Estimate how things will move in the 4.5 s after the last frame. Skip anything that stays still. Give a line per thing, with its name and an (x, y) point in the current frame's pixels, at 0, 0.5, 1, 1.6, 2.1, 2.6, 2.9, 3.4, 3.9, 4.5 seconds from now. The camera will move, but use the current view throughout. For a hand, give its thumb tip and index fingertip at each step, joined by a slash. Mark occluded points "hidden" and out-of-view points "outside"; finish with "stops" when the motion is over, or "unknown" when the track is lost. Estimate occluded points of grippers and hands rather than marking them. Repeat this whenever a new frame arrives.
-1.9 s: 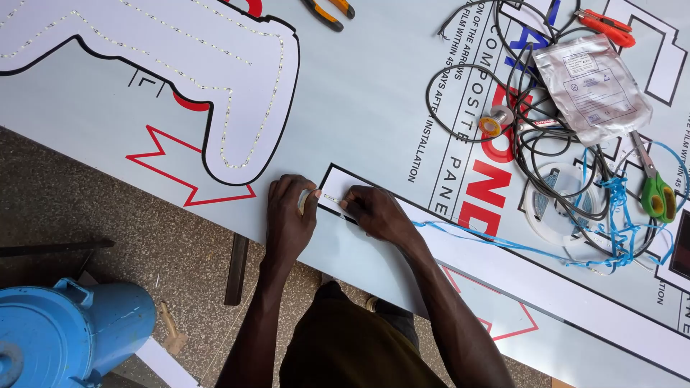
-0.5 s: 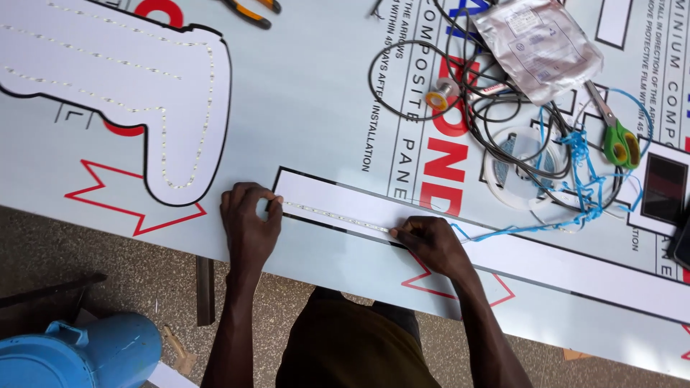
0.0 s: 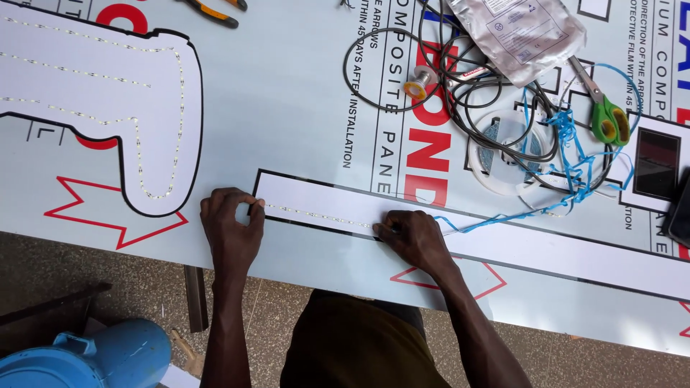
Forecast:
white LED strip: (320, 216) (319, 216) (319, 216) (352, 226) (366, 230) (437, 236) (459, 222) (435, 236) (452, 244) (463, 248)
blue backing tape: (528, 216) (528, 216) (528, 216) (528, 216) (528, 216) (526, 233) (607, 227) (632, 245) stops
left hand: (258, 202)/(254, 205) (257, 202)/(255, 204) (259, 206)/(266, 201) (373, 252)/(343, 216) (381, 263)/(367, 221) (373, 247)/(365, 216) (382, 239)/(362, 210) (390, 244)/(367, 223) stops
right hand: (382, 228)/(389, 240) (383, 229)/(390, 242) (383, 230)/(388, 242) (380, 230)/(387, 240) (381, 233)/(380, 236) (560, 252)/(549, 251) outside (486, 244)/(481, 226) (534, 258)/(519, 252) (541, 265)/(530, 260)

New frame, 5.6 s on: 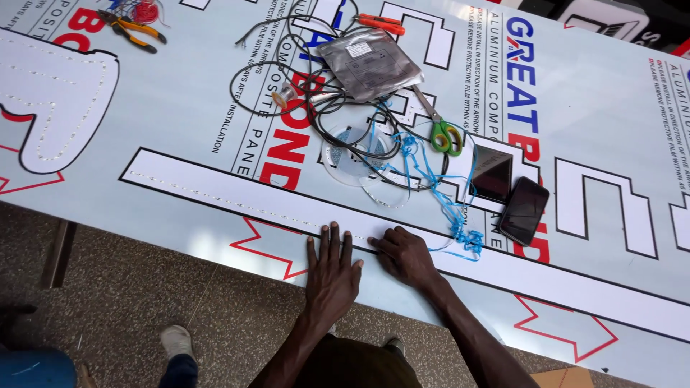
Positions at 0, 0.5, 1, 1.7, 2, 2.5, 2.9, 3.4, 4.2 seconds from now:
white LED strip: (296, 222) (388, 243) (431, 262) (446, 269) (429, 262) (416, 258) (435, 261) (464, 263) (461, 272)
blue backing tape: (468, 239) (468, 239) (514, 255) (555, 250) (588, 264) stops
left hand: (361, 262)/(349, 231) (377, 264)/(372, 241) (378, 265)/(376, 243) (381, 266)/(377, 243) (381, 264)/(375, 242) (381, 264)/(374, 245) (390, 260)/(371, 240) (398, 256)/(383, 236) (399, 255)/(384, 240)
right hand: (379, 251)/(370, 239) (431, 256)/(422, 250) (528, 286)/(517, 281) outside (495, 280)/(484, 264) (478, 277)/(469, 271) (518, 287)/(508, 276) (543, 284)/(535, 277) (538, 299)/(528, 294)

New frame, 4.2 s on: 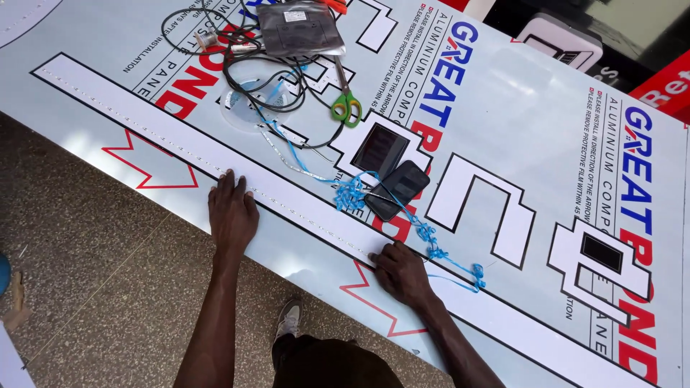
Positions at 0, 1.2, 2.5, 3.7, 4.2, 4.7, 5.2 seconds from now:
white LED strip: (307, 223) (310, 224) (297, 224) (188, 165) (276, 213) (355, 255) (359, 263)
clear plastic LED reel: (254, 103) (254, 103) (254, 103) (259, 99) (312, 194) (548, 262) (601, 253)
blue backing tape: (428, 237) (428, 237) (428, 237) (428, 237) (428, 237) (428, 237) (442, 250)
left hand: (249, 191)/(243, 177) (264, 196)/(246, 176) (381, 275)/(376, 256) (228, 163)/(230, 150) unknown
right hand: (376, 267)/(371, 262) (376, 264)/(371, 258) (400, 281)/(394, 271) (251, 155)/(250, 127) (342, 207)/(337, 200) (589, 320)/(603, 316) (390, 281)/(389, 271)

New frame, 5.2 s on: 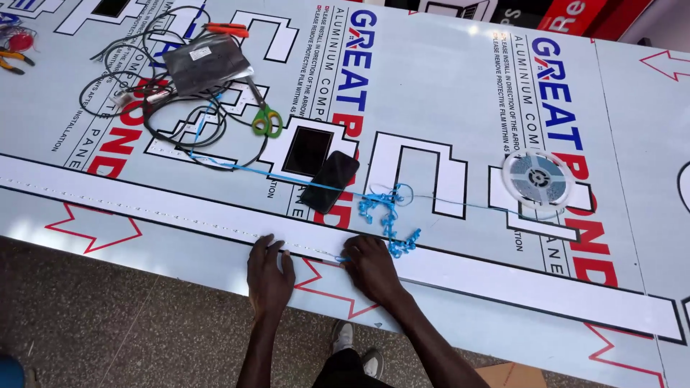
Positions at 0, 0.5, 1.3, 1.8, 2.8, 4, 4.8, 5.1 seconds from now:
white LED strip: (313, 257) (332, 252) (333, 256) (417, 254) (400, 260) (404, 270) stops
blue backing tape: (386, 221) (398, 221) (408, 220) (510, 236) (680, 257) stops
left hand: (285, 252)/(281, 243) (289, 253)/(285, 242) (297, 257)/(293, 243) (373, 273)/(356, 257) (354, 271)/(332, 250) (328, 265)/(317, 249) stops
right hand: (346, 265)/(344, 256) (482, 232)/(475, 220) (381, 271)/(374, 255) (566, 256)/(558, 252) (466, 265)/(455, 247) (503, 292)/(489, 289) (504, 297)/(490, 295) (505, 296)/(491, 295)

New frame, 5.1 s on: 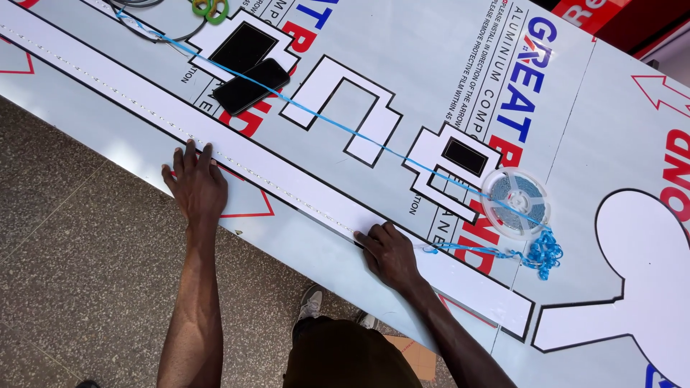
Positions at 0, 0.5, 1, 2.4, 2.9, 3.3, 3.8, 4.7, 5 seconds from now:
white LED strip: (286, 194) (301, 201) (295, 196) (411, 266) (386, 252) (411, 260) (419, 263) (420, 269) (429, 273)
left hand: (212, 162)/(210, 145) (274, 191)/(260, 168) (370, 260)/(355, 228) (392, 274)/(383, 247) (458, 316)/(452, 284) (459, 315)/(464, 288) (467, 316)/(471, 293) (468, 317)/(479, 295) (489, 331)/(485, 298)
right hand: (369, 243)/(355, 238) (367, 244)/(354, 237) (373, 246)/(363, 237) (468, 308)/(460, 298) (489, 314)/(484, 300) (666, 373)/(659, 344) (512, 316)/(510, 312) (523, 337)/(520, 325) (520, 335)/(519, 326)

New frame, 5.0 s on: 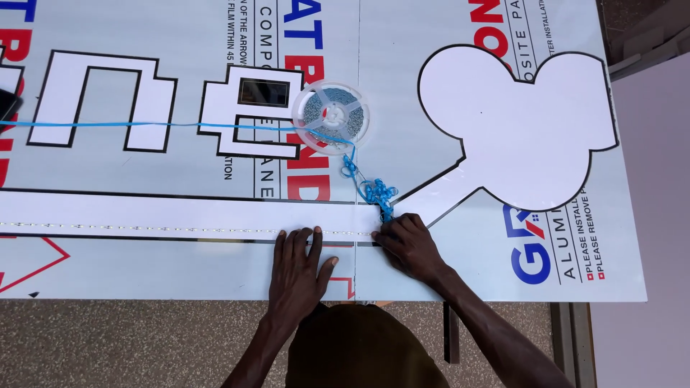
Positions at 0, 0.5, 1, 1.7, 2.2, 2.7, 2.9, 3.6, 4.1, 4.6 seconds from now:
white LED strip: (259, 232) (257, 231) (264, 230) (255, 233) (269, 233) (276, 233) stops
left hand: (333, 257)/(319, 227) (371, 263)/(356, 230) (381, 260)/(374, 234) (366, 246)/(370, 232) (372, 236)/(376, 236) (371, 238)/(373, 238) (370, 238)/(373, 237) (365, 237)/(368, 239) (369, 236)/(369, 226) (368, 234)/(365, 225)
right hand: (380, 241)/(374, 234) (380, 241)/(373, 231) (383, 240)/(380, 239) (395, 242)/(386, 232) (399, 241)/(388, 236) (382, 238)/(378, 235) (380, 236)/(380, 237) (382, 227)/(382, 225) stops

